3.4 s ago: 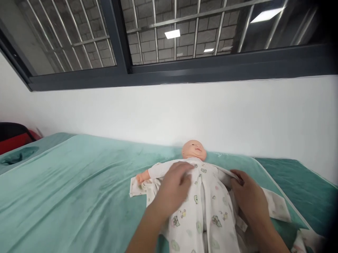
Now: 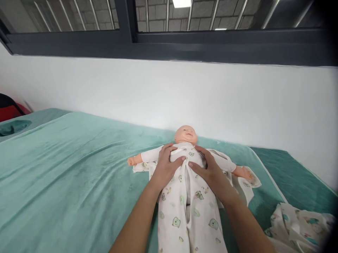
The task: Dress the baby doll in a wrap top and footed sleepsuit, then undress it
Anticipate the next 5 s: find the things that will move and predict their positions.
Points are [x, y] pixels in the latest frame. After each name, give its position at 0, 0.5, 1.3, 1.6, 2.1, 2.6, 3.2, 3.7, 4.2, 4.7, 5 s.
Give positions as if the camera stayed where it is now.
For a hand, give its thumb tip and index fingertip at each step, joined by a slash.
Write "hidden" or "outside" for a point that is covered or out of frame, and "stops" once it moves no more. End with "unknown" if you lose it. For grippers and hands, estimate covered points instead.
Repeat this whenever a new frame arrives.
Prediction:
baby pants with pale animal print: [189, 204] [191, 225] outside outside outside outside outside outside outside outside outside
left hand: [183, 157]/[179, 150] [182, 162]/[179, 164] [170, 179]/[170, 179] [167, 212]/[170, 210] [171, 228]/[171, 210] [179, 207]/[175, 194] outside outside/[174, 242] [178, 222]/[183, 217] outside outside
right hand: [191, 162]/[196, 148] [189, 166]/[191, 159] [215, 198]/[225, 211] [213, 203]/[217, 205] [219, 230]/[224, 238] [212, 231]/[220, 218] [208, 223]/[217, 218] outside outside [212, 250]/[219, 252] outside

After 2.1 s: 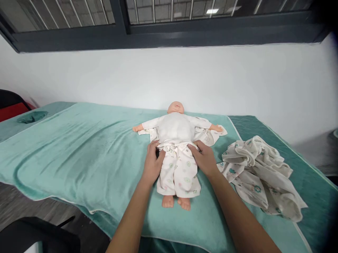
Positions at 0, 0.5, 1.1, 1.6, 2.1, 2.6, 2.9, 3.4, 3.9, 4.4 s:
baby pants with pale animal print: [178, 170] [178, 166] [180, 171] [178, 172] [177, 167] [179, 171] [179, 172] [179, 175] [176, 226] hidden
left hand: [163, 150]/[163, 143] [167, 142]/[165, 137] [165, 163]/[167, 161] [165, 161]/[165, 156] [167, 147]/[170, 145] [167, 160]/[163, 168] [166, 167]/[167, 171] [166, 166]/[162, 172] [166, 231]/[165, 225] unknown
right hand: [189, 146]/[193, 152] [185, 147]/[192, 144] [184, 146]/[191, 146] [189, 169]/[193, 172] [185, 167]/[189, 161] [185, 155]/[190, 157] [187, 156]/[190, 157] [186, 204]/[189, 171] [195, 227]/[198, 208] unknown

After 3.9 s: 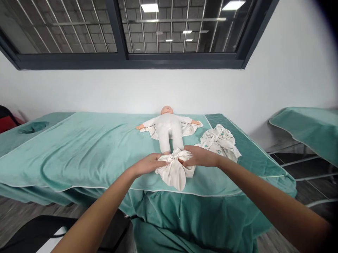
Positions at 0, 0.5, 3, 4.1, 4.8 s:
baby doll: [168, 126] [168, 126] [129, 124] stops
white wrap top with pale animal print: [188, 129] [188, 129] [188, 129] [183, 127] [177, 134]
baby pants with pale animal print: [175, 169] [182, 166] [147, 146] [165, 136] [172, 144]
left hand: [170, 163]/[169, 166] [149, 142]/[157, 130] [122, 124]/[128, 130] [169, 134]/[173, 126] [170, 132]/[171, 123]
right hand: [184, 164]/[185, 157] [184, 89]/[194, 101] [132, 113]/[136, 111] [175, 116]/[174, 118] [176, 144]/[173, 137]

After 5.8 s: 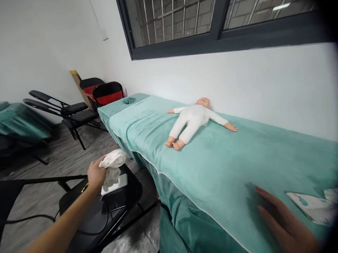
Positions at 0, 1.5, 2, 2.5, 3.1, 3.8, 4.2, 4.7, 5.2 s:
white wrap top with pale animal print: [113, 162] [141, 170] stops
baby pants with pale animal print: [111, 169] [141, 169] stops
white wrap top with teal print: [317, 209] [317, 209] [317, 209] [317, 209] outside [287, 175] [308, 192] [321, 203] [302, 193]
white baby pants with teal print: outside outside outside outside outside [276, 156] [270, 155] [249, 149] [252, 143]
left hand: [105, 164]/[107, 157] [188, 246]/[186, 246] unknown

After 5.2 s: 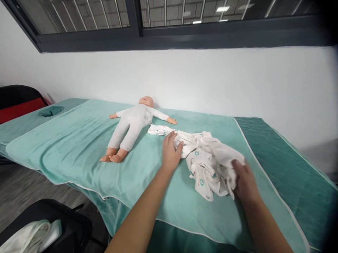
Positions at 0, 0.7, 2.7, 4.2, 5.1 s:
white wrap top with teal print: [214, 169] [200, 172] [197, 177] [197, 177] [192, 166]
white baby pants with teal print: [182, 138] [190, 140] hidden [275, 164] [294, 182]
left hand: [182, 143]/[179, 134] [184, 145]/[185, 141] [173, 138]/[175, 138] [175, 138]/[177, 141] [170, 147]/[175, 146]
right hand: [232, 160]/[226, 151] [199, 179]/[200, 166] unknown

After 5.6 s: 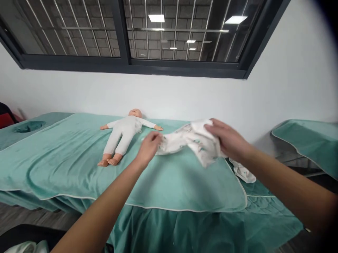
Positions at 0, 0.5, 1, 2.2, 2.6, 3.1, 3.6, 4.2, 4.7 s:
white wrap top with teal print: [191, 141] [168, 163] [181, 155] [178, 151] [177, 156] [177, 153] [178, 151] [178, 149] [177, 148]
left hand: [159, 134]/[161, 136] [185, 139]/[184, 142] [171, 119]/[176, 120] [156, 134]/[153, 133] [168, 143]/[168, 141] [172, 137]/[168, 130] [173, 136]/[170, 129] [173, 135]/[168, 130] [172, 143]/[166, 138]
right hand: [205, 128]/[203, 130] [182, 142]/[178, 132] [190, 130]/[197, 130] [200, 137]/[199, 135] [178, 144]/[178, 140] [177, 138]/[177, 134] [181, 139]/[183, 131] [178, 135]/[181, 130] [176, 144]/[179, 138]

